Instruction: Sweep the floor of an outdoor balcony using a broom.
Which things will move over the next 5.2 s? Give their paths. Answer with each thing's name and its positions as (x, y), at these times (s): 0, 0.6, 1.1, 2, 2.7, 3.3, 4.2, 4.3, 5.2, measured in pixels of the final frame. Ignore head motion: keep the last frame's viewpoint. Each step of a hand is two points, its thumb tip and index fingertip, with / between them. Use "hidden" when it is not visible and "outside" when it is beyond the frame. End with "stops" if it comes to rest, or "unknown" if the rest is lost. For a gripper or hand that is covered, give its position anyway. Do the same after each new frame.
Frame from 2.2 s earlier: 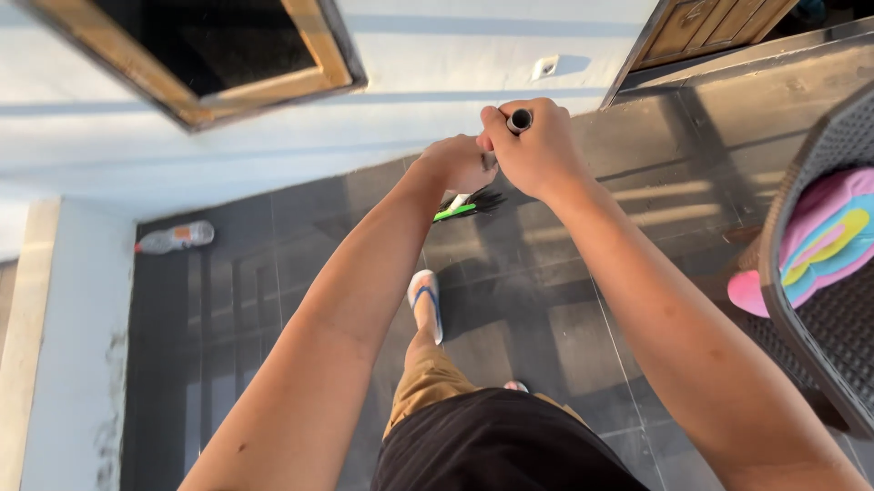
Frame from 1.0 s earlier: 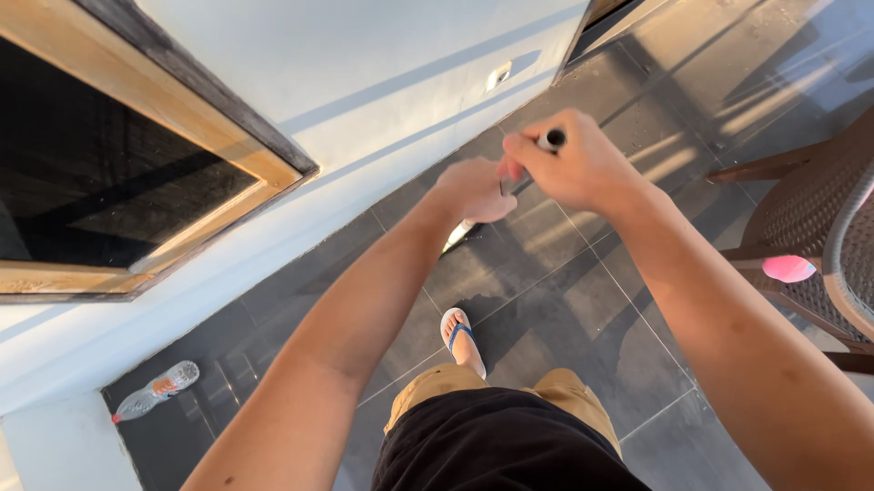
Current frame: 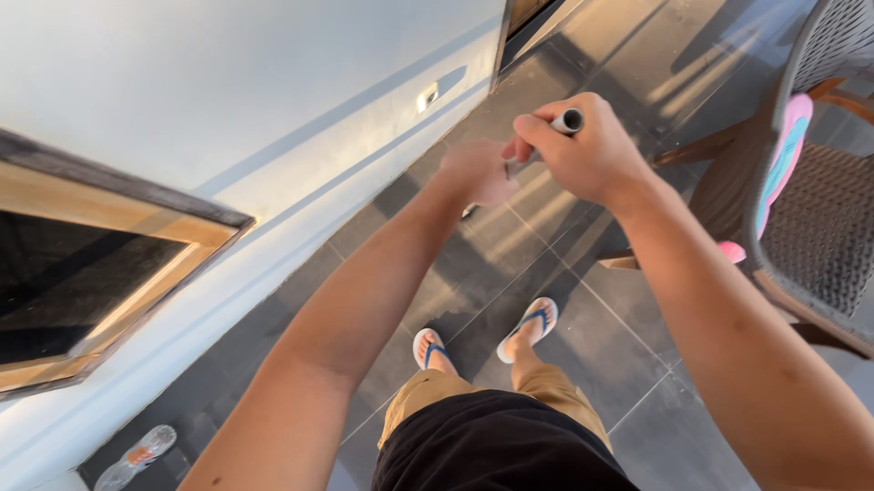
green-headed broom with black bristles and metal handle: (513, 166) (586, 188) (589, 204) (477, 270) (462, 285) (351, 239) (403, 253) (404, 257) (559, 361)
left hand: (507, 183)/(508, 172) (584, 200)/(582, 192) (586, 220)/(578, 220) (486, 276)/(481, 274) (474, 282)/(464, 286) (379, 250)/(377, 252) (424, 255)/(412, 245) (419, 260)/(412, 254) (550, 361)/(551, 352)
right hand: (522, 125)/(527, 159) (622, 145)/(617, 174) (613, 139)/(615, 173) (485, 262)/(485, 272) (467, 283)/(472, 297) (342, 252)/(343, 254) (403, 235)/(407, 260) (402, 255)/(404, 275) (583, 346)/(612, 381)

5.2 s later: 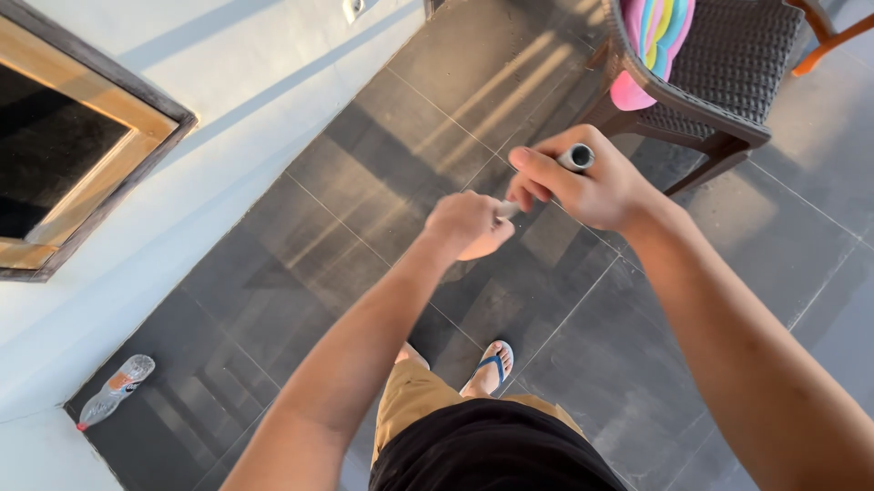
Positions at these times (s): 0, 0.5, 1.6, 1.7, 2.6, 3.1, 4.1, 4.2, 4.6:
green-headed broom with black bristles and metal handle: (505, 210) (438, 197) (579, 185) (606, 183) (650, 212) (586, 232) (536, 304) (561, 305) (562, 280)
left hand: (503, 226)/(507, 222) (452, 203)/(454, 219) (577, 196)/(559, 200) (598, 198)/(581, 201) (644, 215)/(632, 220) (585, 233)/(568, 233) (545, 300)/(533, 301) (568, 302)/(554, 300) (562, 282)/(539, 292)
right hand: (513, 158)/(551, 198) (442, 189)/(449, 206) (622, 167)/(610, 178) (646, 163)/(634, 180) (703, 186)/(695, 215) (628, 210)/(632, 243) (550, 285)/(586, 315) (578, 282)/(616, 314) (582, 246)/(609, 284)

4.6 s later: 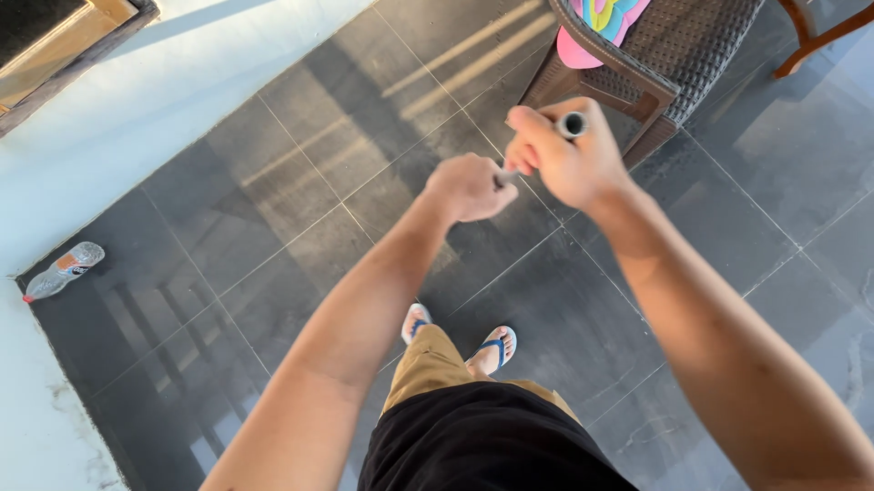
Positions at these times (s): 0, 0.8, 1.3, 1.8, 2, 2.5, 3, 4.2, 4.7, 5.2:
green-headed broom with black bristles and metal handle: (503, 177) (477, 205) (513, 194) (639, 243) (623, 234) (470, 252) (533, 304) (475, 255) (651, 343) (634, 327)
left hand: (509, 193)/(488, 204) (482, 215)/(487, 215) (516, 200)/(508, 203) (623, 252)/(607, 254) (615, 247)/(603, 243) (483, 242)/(480, 237) (537, 294)/(534, 280) (479, 255)/(475, 250) (632, 343)/(618, 335) (612, 325)/(596, 320)
right hand: (514, 118)/(538, 165) (472, 157)/(501, 202) (528, 186)/(541, 217) (681, 186)/(680, 239) (670, 171)/(662, 229) (488, 248)/(489, 260) (522, 272)/(552, 304) (486, 238)/(506, 272) (711, 315)/(742, 361) (711, 309)/(718, 359)

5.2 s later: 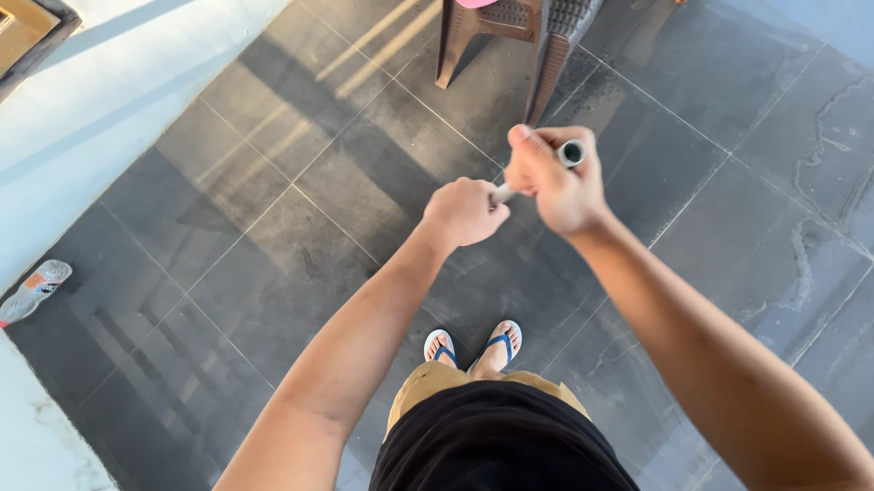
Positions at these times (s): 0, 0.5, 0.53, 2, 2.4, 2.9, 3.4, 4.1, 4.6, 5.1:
green-headed broom with black bristles and metal handle: (500, 195) (449, 231) (452, 230) (544, 306) (577, 280) (545, 209) (580, 199) (680, 253) (627, 258) (578, 307)
left hand: (502, 213)/(492, 215) (458, 229)/(452, 232) (462, 232)/(455, 234) (540, 302)/(529, 308) (561, 277)/(549, 277) (543, 208)/(530, 213) (574, 205)/(562, 204) (645, 250)/(631, 251) (625, 272)/(622, 266) (585, 300)/(577, 298)
right hand: (517, 133)/(542, 183) (448, 210)/(475, 241) (452, 210)/(480, 242) (550, 276)/(587, 308) (612, 239)/(646, 279) (582, 201)/(596, 234) (606, 164)/(614, 206) (756, 220)/(750, 270) (654, 297)/(668, 315) (600, 326)/(593, 336)

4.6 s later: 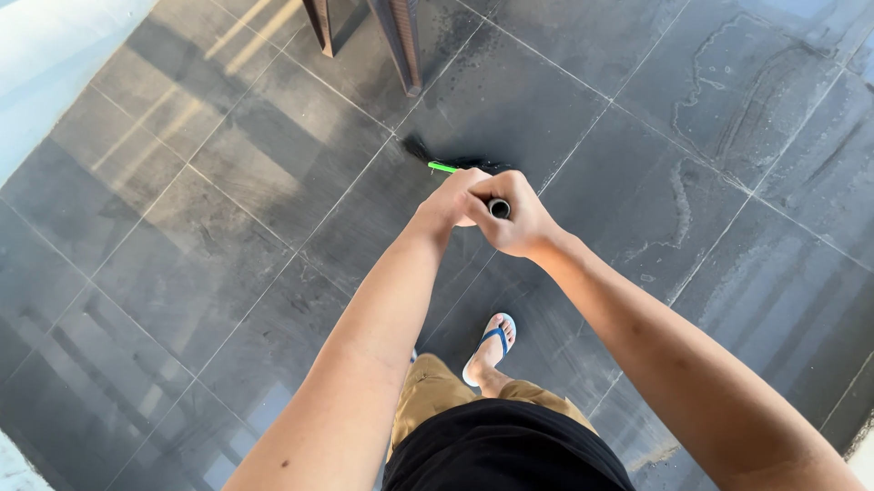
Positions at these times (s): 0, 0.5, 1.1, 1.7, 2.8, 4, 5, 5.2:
green-headed broom with black bristles and metal handle: (471, 184) (424, 233) (365, 265) (367, 296) (389, 297) (358, 275) (485, 319) (506, 327)
left hand: (493, 207)/(493, 204) (454, 236)/(450, 236) (389, 249)/(386, 245) (386, 290)/(378, 292) (407, 288)/(398, 286) (376, 265)/(373, 272) (492, 316)/(480, 318) (506, 319)/(497, 321)
right hand: (461, 203)/(483, 223) (399, 228)/(408, 245) (318, 256)/(345, 282) (352, 288)/(382, 316) (381, 297)/(406, 324) (340, 261)/(369, 292) (482, 289)/(522, 318) (509, 302)/(546, 340)

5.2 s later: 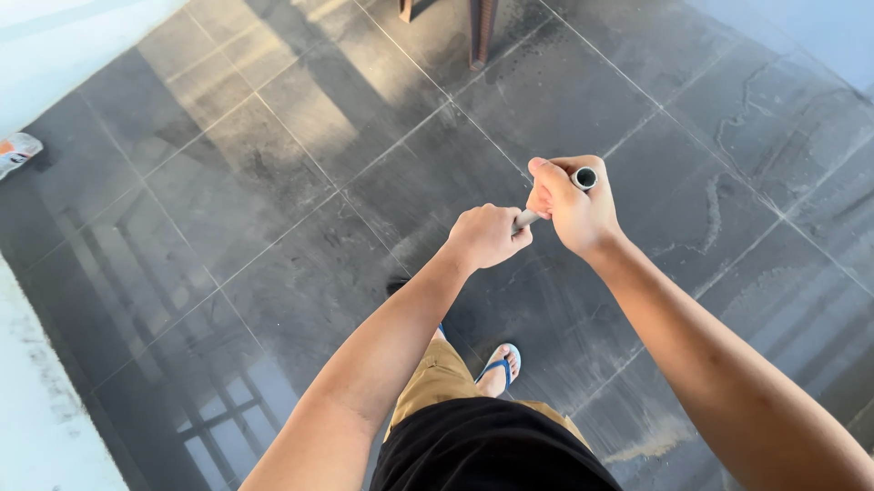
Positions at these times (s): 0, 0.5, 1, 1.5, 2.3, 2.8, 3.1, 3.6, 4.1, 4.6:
green-headed broom with black bristles and metal handle: (524, 220) (439, 177) (374, 170) (477, 211) (523, 258) (515, 276) (519, 255) (504, 266) (496, 253) (561, 293)
left hand: (523, 230)/(514, 236) (451, 193)/(449, 192) (396, 183)/(388, 182) (488, 226)/(478, 229) (534, 260)/(513, 264) (526, 274)/(512, 280) (527, 258)/(512, 263) (509, 261)/(508, 259) (507, 249)/(496, 252) (563, 292)/(549, 292)
right hand: (535, 166)/(562, 204) (433, 125)/(456, 165) (361, 144)/(382, 173) (478, 162)/(496, 204) (543, 227)/(562, 268) (518, 232)/(541, 273) (531, 210)/(556, 254) (502, 237)/(525, 276) (504, 224)/(526, 261) (573, 263)/(609, 296)

